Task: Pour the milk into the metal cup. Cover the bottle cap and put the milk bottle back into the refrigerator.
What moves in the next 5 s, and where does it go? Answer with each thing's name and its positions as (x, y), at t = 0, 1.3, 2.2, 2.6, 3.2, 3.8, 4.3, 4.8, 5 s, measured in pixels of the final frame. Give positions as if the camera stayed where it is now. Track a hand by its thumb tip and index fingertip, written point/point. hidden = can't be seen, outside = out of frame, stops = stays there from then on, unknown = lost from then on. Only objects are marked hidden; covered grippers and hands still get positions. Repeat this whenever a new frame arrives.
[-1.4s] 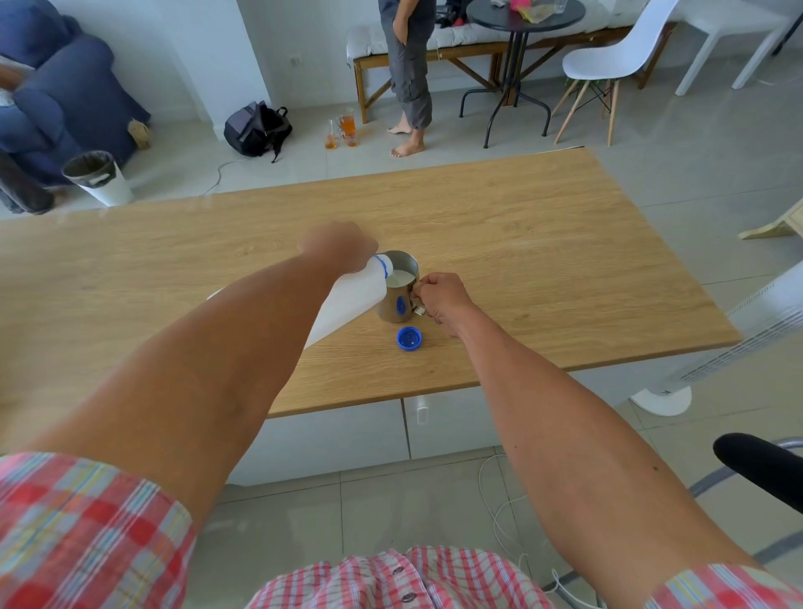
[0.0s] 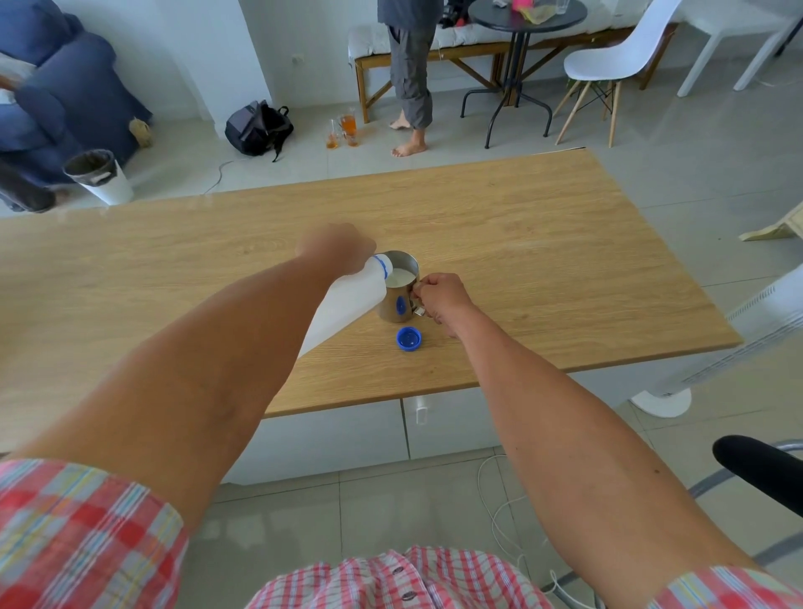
white plastic milk bottle: (334, 309) (316, 301) (313, 312) (312, 313) (314, 309) (316, 308) (312, 308) (321, 311) (318, 316)
blue bottle cap: (409, 338) (406, 342) (294, 239) (286, 247) (282, 245) (276, 240) (293, 248) (300, 248) (293, 250)
left hand: (360, 242)/(345, 258) (265, 268)/(274, 302) (270, 296)/(271, 315) (268, 295)/(270, 315) (264, 297)/(276, 315) (261, 298)/(279, 313) (269, 271)/(276, 316) (272, 276)/(265, 325) (264, 281)/(260, 333)
right hand: (422, 290)/(412, 296) (390, 349)/(412, 338) (299, 262)/(297, 237) (307, 262)/(275, 249) (258, 254)/(318, 240) (256, 234)/(305, 242) (361, 285)/(355, 312) (350, 298)/(333, 309) (348, 306)/(324, 321)

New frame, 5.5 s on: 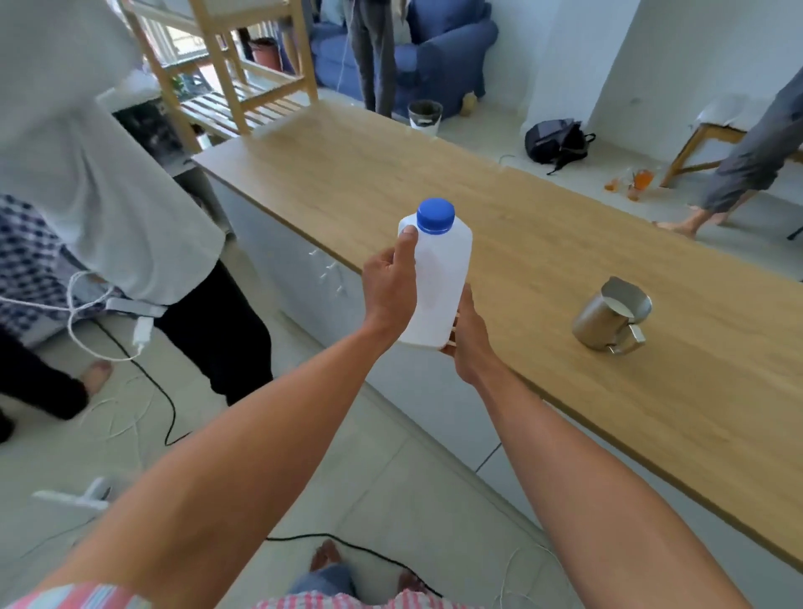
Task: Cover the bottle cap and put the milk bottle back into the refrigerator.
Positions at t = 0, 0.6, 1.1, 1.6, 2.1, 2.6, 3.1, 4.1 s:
white plastic milk bottle: (435, 279) (9, 406) outside hidden hidden hidden hidden outside
blue bottle cap: (435, 213) outside outside hidden hidden hidden hidden hidden
left hand: (412, 229)/(392, 273) outside outside unknown
right hand: (461, 283)/(431, 295) (69, 374)/(59, 416) outside outside unknown

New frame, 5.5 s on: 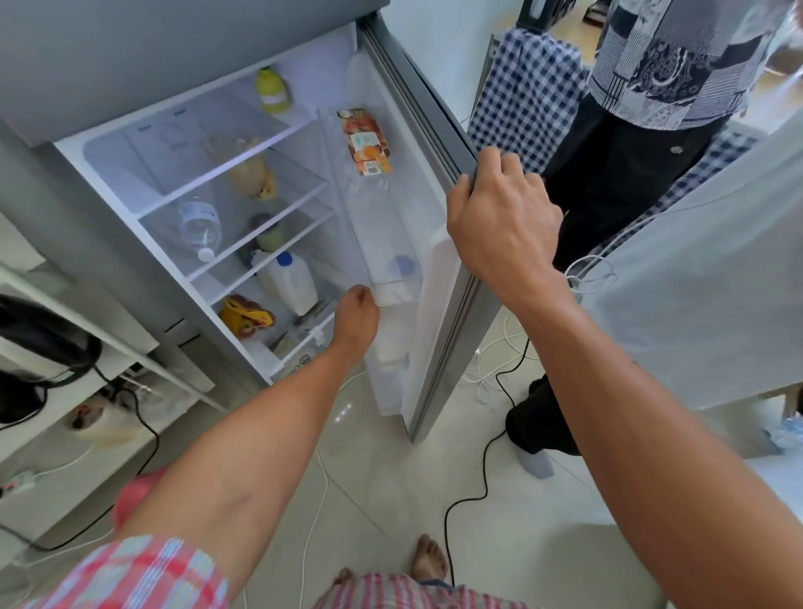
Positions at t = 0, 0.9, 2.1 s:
grey lower refrigerator door: (424, 251) (320, 281) (307, 251)
left hand: (372, 298)/(378, 311) (171, 193)/(213, 224) (183, 184)/(113, 156)
right hand: (475, 169)/(488, 170) (314, 172)/(318, 152) (247, 166)/(235, 108)

